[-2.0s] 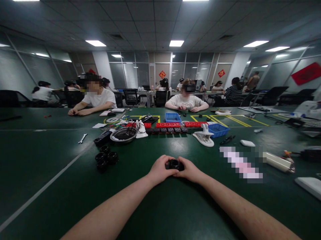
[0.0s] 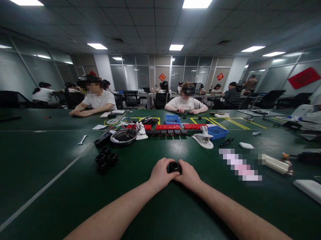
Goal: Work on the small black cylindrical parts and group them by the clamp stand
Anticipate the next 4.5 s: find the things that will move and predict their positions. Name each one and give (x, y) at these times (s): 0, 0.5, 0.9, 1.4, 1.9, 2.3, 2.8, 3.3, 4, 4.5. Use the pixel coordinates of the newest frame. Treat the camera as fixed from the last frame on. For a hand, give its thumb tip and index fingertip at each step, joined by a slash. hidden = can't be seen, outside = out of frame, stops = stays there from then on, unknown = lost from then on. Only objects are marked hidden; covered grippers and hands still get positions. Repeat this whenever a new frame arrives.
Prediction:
right hand: (174, 175)/(178, 169) (177, 181)/(170, 169) (178, 180)/(172, 171) (173, 177)/(177, 169) (177, 178)/(171, 168) (177, 178)/(172, 169) (174, 176)/(176, 168) (177, 178)/(171, 168) (174, 177)/(176, 168) (176, 177)/(171, 168)

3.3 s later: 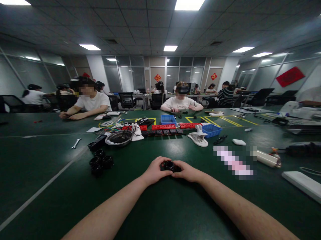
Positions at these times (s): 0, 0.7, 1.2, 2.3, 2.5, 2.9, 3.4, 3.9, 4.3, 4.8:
right hand: (172, 176)/(166, 167) (169, 175)/(171, 167) (172, 176)/(166, 167) (171, 177)/(168, 167) (172, 176)/(168, 168) (172, 175)/(168, 168) (169, 173)/(172, 167) (172, 177)/(166, 166) (172, 176)/(168, 169) (172, 179)/(173, 170)

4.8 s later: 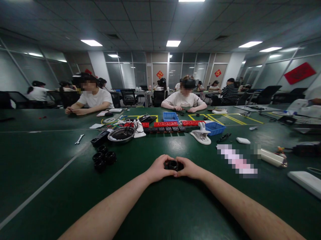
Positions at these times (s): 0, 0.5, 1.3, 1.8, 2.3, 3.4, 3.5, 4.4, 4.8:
right hand: (174, 176)/(176, 167) (172, 178)/(170, 159) (173, 174)/(172, 166) (170, 172)/(176, 165) (176, 174)/(170, 166) (176, 174)/(170, 164) (176, 173)/(170, 165) (173, 177)/(170, 160) (177, 174)/(172, 168)

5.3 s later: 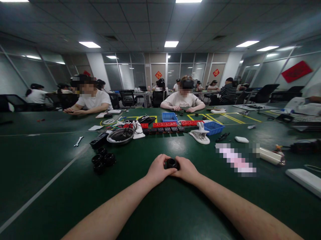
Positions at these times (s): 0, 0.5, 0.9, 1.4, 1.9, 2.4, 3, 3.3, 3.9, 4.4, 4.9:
right hand: (170, 173)/(175, 166) (175, 174)/(170, 167) (174, 175)/(172, 168) (171, 176)/(170, 162) (176, 174)/(171, 168) (171, 174)/(175, 166) (176, 174)/(171, 168) (175, 175)/(172, 167) (172, 171)/(176, 165) (175, 173)/(170, 166) (172, 174)/(176, 167)

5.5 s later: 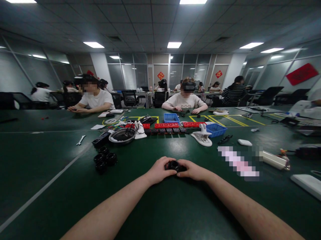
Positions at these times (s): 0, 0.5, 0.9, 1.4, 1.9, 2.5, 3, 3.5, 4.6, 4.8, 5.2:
right hand: (178, 175)/(173, 169) (173, 176)/(177, 169) (175, 178)/(172, 166) (176, 176)/(175, 169) (173, 180)/(173, 163) (178, 175)/(171, 166) (176, 176)/(175, 168) (176, 177)/(172, 167) (174, 177)/(172, 164) (178, 176)/(172, 168) (177, 177)/(176, 170)

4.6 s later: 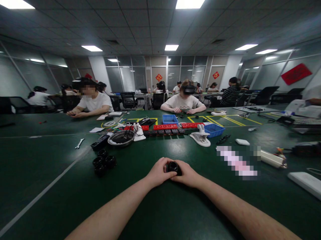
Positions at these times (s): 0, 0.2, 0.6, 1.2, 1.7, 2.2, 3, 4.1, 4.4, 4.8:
right hand: (173, 178)/(171, 165) (177, 178)/(171, 169) (176, 178)/(175, 171) (175, 179)/(169, 165) (175, 179)/(173, 169) (170, 176)/(173, 165) (173, 178)/(176, 169) (176, 179)/(175, 170) (171, 176)/(174, 167) (177, 179)/(172, 170)

